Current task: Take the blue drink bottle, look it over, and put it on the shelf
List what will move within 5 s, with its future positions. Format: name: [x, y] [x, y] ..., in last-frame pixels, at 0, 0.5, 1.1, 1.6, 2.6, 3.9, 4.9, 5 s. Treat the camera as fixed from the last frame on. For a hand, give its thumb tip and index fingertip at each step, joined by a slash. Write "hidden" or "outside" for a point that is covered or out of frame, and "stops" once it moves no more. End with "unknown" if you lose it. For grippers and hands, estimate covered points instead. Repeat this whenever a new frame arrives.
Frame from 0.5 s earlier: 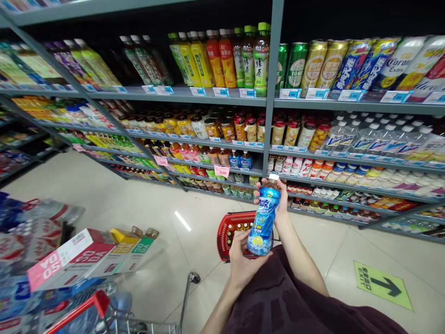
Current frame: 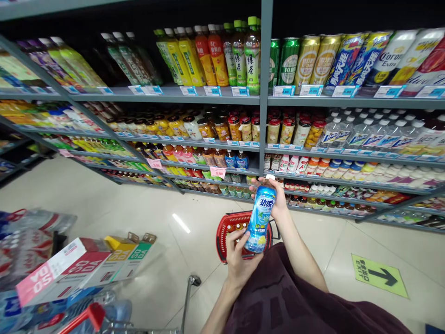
blue drink bottle with white cap: [261, 216] [259, 214] [258, 216] [259, 217] [257, 221] [255, 223] [252, 221] [252, 220]
left hand: [255, 244]/[249, 233] [253, 241]/[247, 230] [255, 244]/[246, 232] [259, 247]/[245, 233] [250, 252]/[244, 235] [234, 236]/[254, 260] [233, 234]/[256, 246] [232, 234]/[256, 240]
right hand: [268, 179]/[260, 179] [266, 177]/[258, 177] [265, 180]/[258, 179] [267, 181]/[259, 180] [272, 184]/[269, 186] [270, 187]/[270, 190] [264, 187]/[259, 185] [261, 186]/[254, 183]

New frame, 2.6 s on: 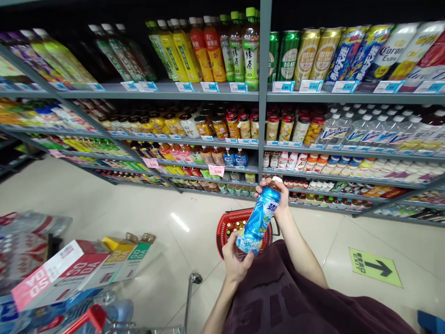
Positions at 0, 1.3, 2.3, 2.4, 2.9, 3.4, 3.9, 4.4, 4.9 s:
blue drink bottle with white cap: [259, 219] [257, 221] [254, 219] [253, 218] [257, 213] [251, 215] [256, 220] [256, 215] [257, 216]
left hand: [253, 250]/[246, 233] [236, 235]/[257, 257] [234, 232]/[258, 244] [234, 232]/[258, 237] [256, 240]/[246, 224] [245, 236]/[248, 232] [251, 242]/[262, 249] [249, 241]/[254, 239] [259, 241]/[244, 226]
right hand: [273, 182]/[270, 184] [272, 184]/[271, 187] [265, 185]/[260, 182] [262, 184]/[255, 180] [258, 181]/[252, 179] [259, 180]/[251, 179] [268, 183]/[257, 176] [272, 180]/[261, 175] [272, 180]/[265, 175]

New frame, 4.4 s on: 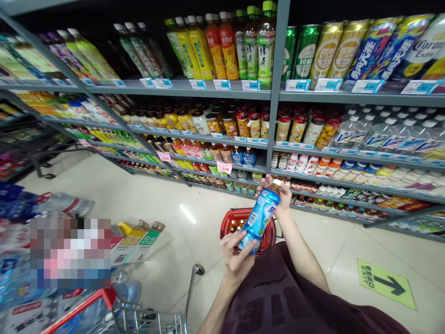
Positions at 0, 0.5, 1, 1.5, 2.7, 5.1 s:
blue drink bottle with white cap: [259, 217] [261, 218] [264, 219] [261, 220] [238, 250] hidden
left hand: [251, 242]/[256, 242] [261, 244]/[247, 227] [264, 248]/[249, 229] [246, 231]/[261, 233] [249, 259]/[241, 251] unknown
right hand: [279, 183]/[268, 176] [279, 182]/[272, 177] [280, 183]/[272, 177] [271, 184]/[262, 179] [244, 214]/[240, 220] unknown

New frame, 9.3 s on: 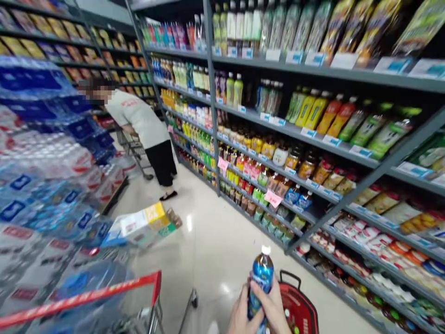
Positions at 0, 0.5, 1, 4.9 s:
blue drink bottle with white cap: [260, 286] [255, 239] [250, 201] hidden

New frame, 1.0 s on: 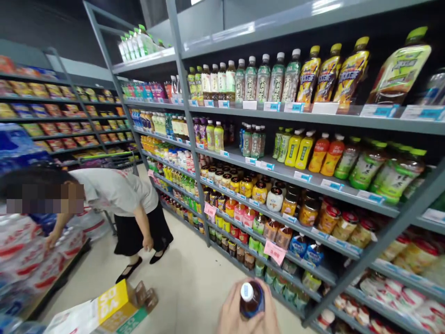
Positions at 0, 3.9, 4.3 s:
left hand: [260, 309]/[252, 280] [253, 329]/[253, 331] outside
right hand: [251, 304]/[257, 282] outside outside

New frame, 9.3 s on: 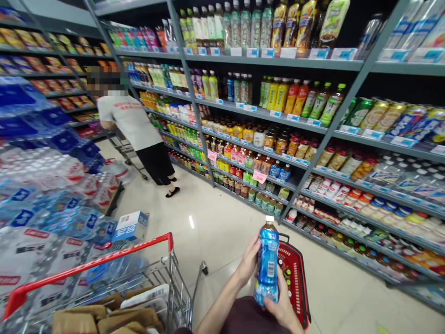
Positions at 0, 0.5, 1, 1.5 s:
left hand: [259, 241]/[265, 231] [261, 239]/[266, 229] [264, 241]/[259, 228] [266, 246]/[270, 242]
right hand: [265, 300]/[267, 264] [270, 293]/[270, 260] [265, 281]/[270, 258] [275, 285]/[268, 265]

